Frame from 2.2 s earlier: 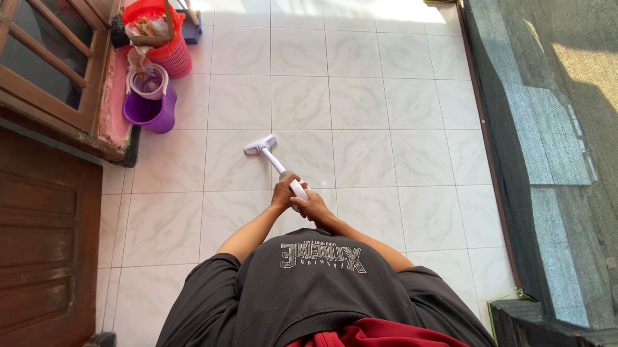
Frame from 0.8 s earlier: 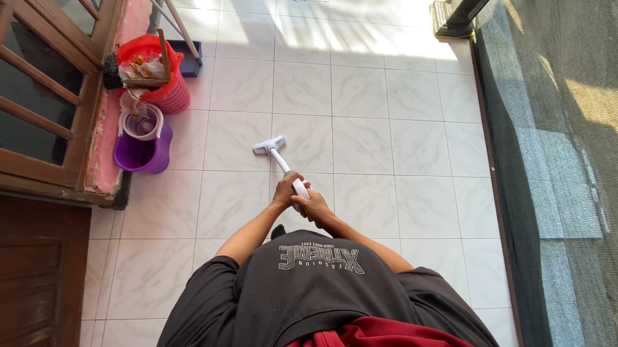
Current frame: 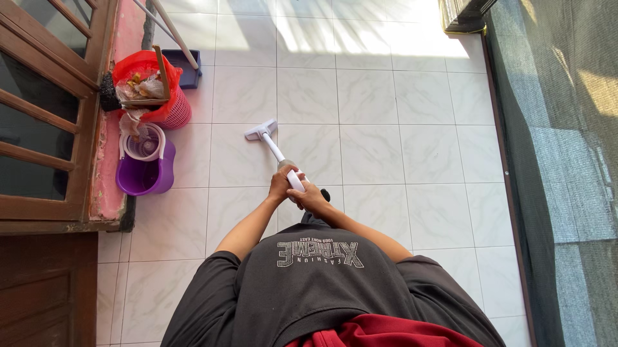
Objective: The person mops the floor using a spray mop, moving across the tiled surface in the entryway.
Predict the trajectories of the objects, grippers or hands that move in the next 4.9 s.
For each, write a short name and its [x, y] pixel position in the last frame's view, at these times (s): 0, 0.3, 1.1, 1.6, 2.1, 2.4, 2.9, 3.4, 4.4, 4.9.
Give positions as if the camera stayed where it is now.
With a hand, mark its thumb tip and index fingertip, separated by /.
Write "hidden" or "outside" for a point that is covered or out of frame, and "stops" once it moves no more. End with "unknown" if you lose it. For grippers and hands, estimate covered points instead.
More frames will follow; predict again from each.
white spray mop: [279, 156] [288, 131] [300, 79] [270, 39] [255, 21] [256, 13] outside outside outside outside
left hand: [302, 173]/[297, 171] [315, 145]/[308, 142] [326, 98]/[321, 95] [291, 58]/[286, 56] [279, 44]/[273, 43] [281, 33]/[275, 30] outside outside outside outside
right hand: [288, 190]/[292, 194] [304, 154]/[308, 157] [320, 99]/[322, 103] [279, 59]/[284, 65] [263, 41]/[267, 47] [269, 27]/[273, 34] outside outside outside outside

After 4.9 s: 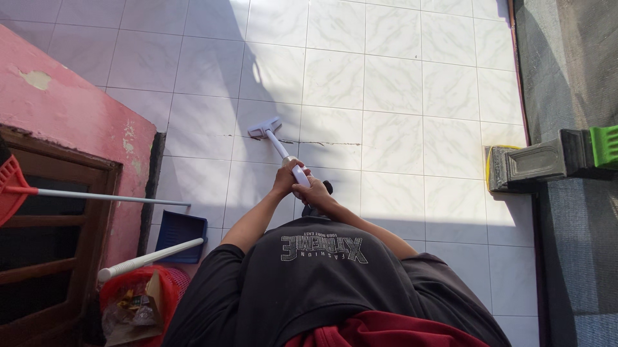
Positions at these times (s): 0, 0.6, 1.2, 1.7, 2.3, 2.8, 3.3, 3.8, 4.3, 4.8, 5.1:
white spray mop: [284, 153] [302, 98] [308, 71] [305, 45] [312, 22] outside outside outside outside outside outside
left hand: [307, 171]/[302, 167] [325, 113]/[321, 107] [329, 89]/[325, 83] [324, 68]/[321, 61] [331, 47]/[328, 40] [356, 6]/[354, 1] outside outside outside outside outside
right hand: [293, 186]/[297, 186] [320, 114]/[324, 119] [323, 89]/[326, 96] [314, 59]/[317, 68] [317, 36]/[319, 43] outside/[348, 1] outside outside outside outside outside

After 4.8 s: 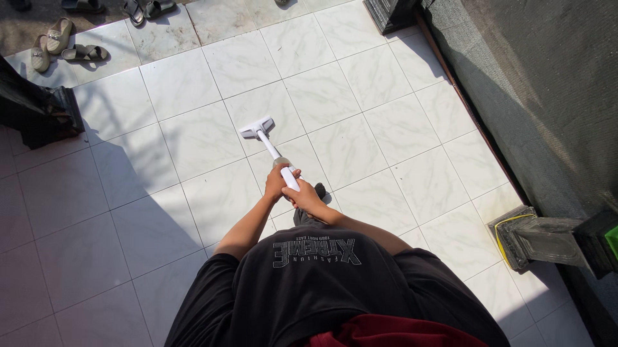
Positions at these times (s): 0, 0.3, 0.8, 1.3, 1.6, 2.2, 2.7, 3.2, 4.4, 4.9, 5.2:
white spray mop: [275, 155] [282, 125] [302, 86] [327, 51] [333, 28] [359, 50] [339, 98] [301, 103] [253, 65] [189, 55] [164, 35]
left hand: [300, 171]/[288, 167] [309, 138]/[297, 136] [332, 100]/[319, 100] [343, 77]/[338, 73] [346, 52]/[341, 50] [356, 79]/[358, 77] [318, 121]/[329, 121] [281, 118]/[293, 122] [230, 73]/[238, 83] [170, 54]/[182, 69] [141, 29]/[159, 49]
right hand: [283, 189]/[287, 190] [296, 151]/[300, 153] [320, 105]/[323, 109] [333, 70]/[333, 74] [331, 40]/[332, 46] [341, 59]/[343, 69] [307, 88]/[307, 99] [270, 82]/[273, 96] [223, 26]/[225, 47] outside/[169, 15] outside

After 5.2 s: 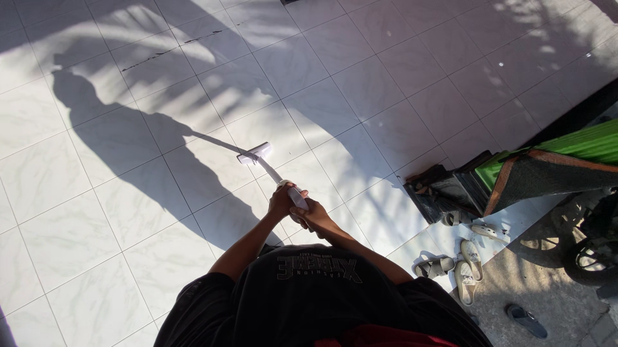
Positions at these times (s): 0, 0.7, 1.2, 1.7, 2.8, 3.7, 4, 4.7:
white spray mop: [276, 178] [278, 203] [246, 226] [208, 245] [134, 293] [91, 340] [64, 338] outside
left hand: [307, 192]/[295, 187] [304, 217]/[290, 216] [271, 234]/[261, 232] [239, 249]/[231, 246] [183, 285]/[166, 277] [136, 312]/[122, 315] [110, 312]/[95, 318] [44, 296]/[32, 304]
right hand: [292, 208]/[297, 215] [288, 238]/[293, 238] [257, 258]/[264, 256] [222, 279]/[229, 274] [171, 312]/[177, 298] [127, 346]/[126, 317] [101, 344]/[110, 326] [33, 320]/[38, 311]

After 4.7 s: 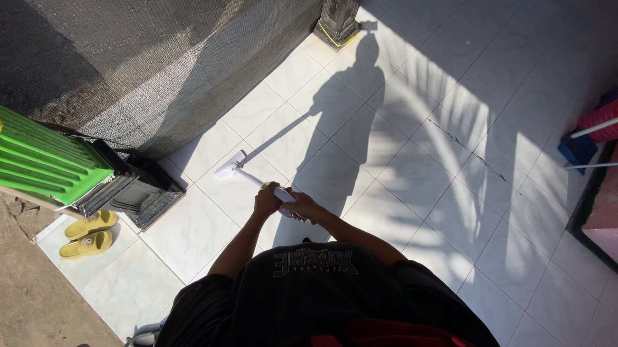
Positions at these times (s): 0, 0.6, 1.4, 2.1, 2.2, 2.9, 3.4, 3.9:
white spray mop: [259, 183] [265, 150] [271, 98] [302, 56] [310, 53] [337, 31] [344, 2] outside
left hand: [288, 193]/[278, 185] [286, 165]/[282, 156] [281, 123]/[283, 116] [307, 82]/[310, 76] [315, 80]/[318, 74] [339, 58]/[341, 53] [342, 31]/[346, 26] [343, 24]/[348, 20]
right hand: [283, 209]/[283, 201] [278, 172]/[282, 174] [260, 110]/[265, 117] [293, 64]/[296, 69] [302, 59]/[304, 66] [328, 33]/[329, 42] outside/[334, 9] outside

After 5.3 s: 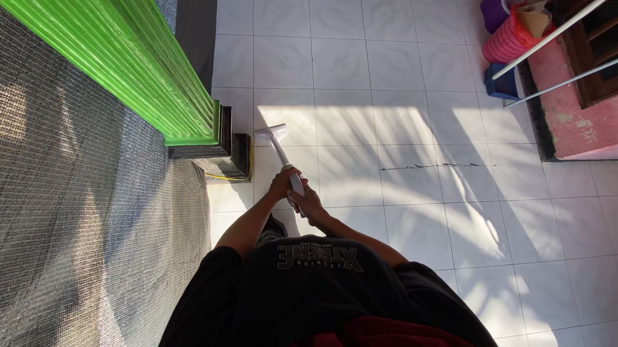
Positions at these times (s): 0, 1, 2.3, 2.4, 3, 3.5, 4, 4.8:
white spray mop: [284, 159] [258, 86] [274, 11] [275, 8] outside outside outside outside
left hand: [305, 183]/[301, 175] [273, 106]/[274, 102] [293, 36]/[290, 34] [294, 34]/[291, 31] outside outside outside outside
right hand: [288, 192]/[293, 192] [253, 104]/[257, 108] [280, 26]/[283, 33] [281, 23]/[284, 30] outside outside outside outside

